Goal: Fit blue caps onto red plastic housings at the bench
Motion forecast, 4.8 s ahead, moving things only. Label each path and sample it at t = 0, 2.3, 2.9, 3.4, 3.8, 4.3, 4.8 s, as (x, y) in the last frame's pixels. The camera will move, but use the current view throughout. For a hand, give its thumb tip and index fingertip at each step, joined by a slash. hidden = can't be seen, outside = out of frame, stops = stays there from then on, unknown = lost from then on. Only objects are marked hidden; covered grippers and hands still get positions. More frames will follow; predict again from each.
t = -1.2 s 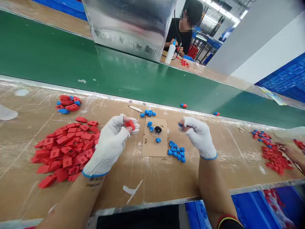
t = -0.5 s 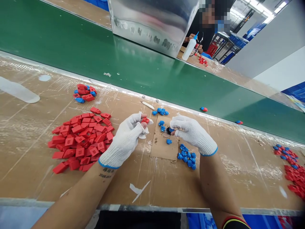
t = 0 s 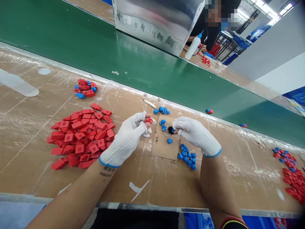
red plastic housing: (148, 120) hidden hidden (212, 111) stops
blue cap: (173, 130) hidden hidden (209, 111) stops
red plastic housing: hidden hidden hidden (134, 117) (148, 126) (145, 121) (144, 122)
blue cap: hidden hidden hidden hidden (204, 149) (179, 124) (174, 129)
left hand: (152, 122)/(150, 118) (144, 140)/(144, 138) (124, 127)/(128, 133) (144, 117)/(130, 115) (156, 126)/(145, 120) (149, 121)/(145, 119) (149, 121)/(145, 119)

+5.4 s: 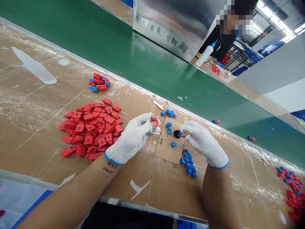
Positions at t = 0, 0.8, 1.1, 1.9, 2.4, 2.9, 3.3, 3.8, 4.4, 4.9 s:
red plastic housing: (154, 123) (166, 137) (167, 140) (169, 154) (210, 158) (266, 145) (281, 145) (255, 133) (229, 122) (229, 122)
blue cap: (180, 134) (192, 141) (185, 142) (178, 160) (221, 162) (274, 147) (293, 146) (258, 132) (227, 120) (227, 120)
red plastic housing: hidden hidden hidden hidden hidden hidden hidden (140, 127) (153, 136) (154, 128)
left hand: (160, 122)/(156, 120) (172, 142)/(166, 135) (172, 144)/(168, 137) (177, 153)/(167, 156) (180, 156)/(173, 152) (115, 133)/(126, 126) (124, 125)/(127, 124) (139, 127)/(140, 129) (153, 135)/(154, 136) (158, 131)/(157, 127)
right hand: (185, 133)/(183, 138) (193, 144)/(191, 139) (187, 145)/(183, 138) (176, 175)/(168, 158) (242, 173)/(203, 162) (264, 134)/(258, 137) (294, 131)/(264, 128) (208, 109)/(208, 113) (201, 163)/(202, 159) (205, 167)/(203, 163)

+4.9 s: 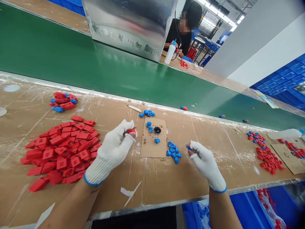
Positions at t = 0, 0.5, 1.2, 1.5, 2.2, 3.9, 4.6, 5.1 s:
red plastic housing: (131, 131) (124, 125) (124, 125) (128, 124) (139, 138) hidden hidden (185, 110)
blue cap: (189, 148) (160, 123) (157, 129) (160, 129) (149, 135) hidden hidden (183, 108)
left hand: (135, 132)/(134, 129) (130, 128)/(119, 125) (131, 128)/(122, 121) (131, 126)/(126, 123) (133, 130)/(140, 143) (90, 134)/(94, 125) (89, 130)/(93, 130) (85, 130)/(84, 125)
right hand: (188, 151)/(186, 148) (168, 124)/(165, 130) (163, 130)/(159, 127) (166, 130)/(162, 126) (149, 137)/(157, 139) unknown

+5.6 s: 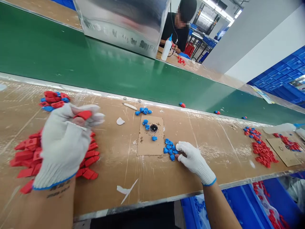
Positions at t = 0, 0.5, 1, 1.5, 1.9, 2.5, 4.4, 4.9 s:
red plastic housing: hidden (127, 129) (134, 129) (136, 130) (144, 134) (149, 141) (202, 107) (202, 107)
blue cap: hidden (159, 122) (153, 127) (157, 127) (153, 128) (142, 140) (200, 107) (200, 107)
red plastic housing: hidden hidden hidden hidden hidden hidden (92, 120) (140, 153)
right hand: (179, 154)/(180, 155) (165, 125)/(165, 127) (159, 127)/(156, 130) (162, 126)/(160, 130) (151, 130)/(153, 128) (137, 145)/(137, 142) (189, 109)/(188, 106) (183, 153)/(181, 152)

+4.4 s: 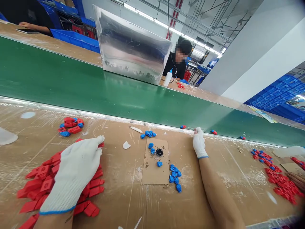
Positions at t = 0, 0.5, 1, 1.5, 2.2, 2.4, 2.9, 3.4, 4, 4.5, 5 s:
red plastic housing: (101, 145) (145, 182) (147, 190) (146, 187) (149, 199) (146, 195) (143, 174) (152, 150) (132, 139) (136, 137) (136, 137)
blue cap: hidden hidden hidden hidden hidden (176, 171) (183, 159) (171, 154) (158, 149) stops
left hand: (96, 147)/(101, 141) (137, 183)/(143, 187) (140, 190)/(145, 197) (140, 186)/(144, 192) (141, 199)/(144, 206) (140, 195)/(144, 202) (139, 179)/(145, 184) (157, 149)/(155, 156) (135, 137)/(136, 133) (138, 137)/(139, 136) (137, 137)/(139, 137)
right hand: (192, 132)/(191, 129) (190, 182)/(188, 181) (171, 155)/(167, 149) (168, 156)/(164, 151) (182, 172)/(181, 172) (180, 172)/(180, 174) (186, 161)/(185, 163) unknown

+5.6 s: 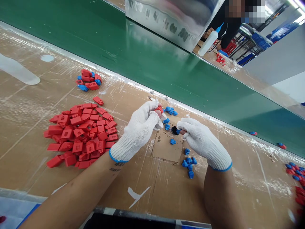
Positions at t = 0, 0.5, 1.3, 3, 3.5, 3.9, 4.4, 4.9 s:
red plastic housing: (159, 109) (170, 128) (165, 132) hidden (240, 120) stops
blue cap: (178, 132) (200, 130) (184, 133) hidden (236, 119) stops
red plastic housing: hidden hidden hidden hidden hidden (161, 118) (152, 107) (145, 102)
blue cap: hidden hidden hidden hidden hidden (194, 160) (193, 148) (192, 129)
left hand: (161, 109)/(163, 109) (182, 127)/(176, 130) (171, 135)/(172, 137) (98, 100)/(106, 101) unknown
right hand: (185, 132)/(181, 135) (200, 130)/(196, 128) (185, 134)/(184, 138) (236, 101)/(226, 110) (227, 138)/(221, 133) (199, 166)/(196, 165) (203, 163)/(199, 161) (201, 132)/(196, 136)

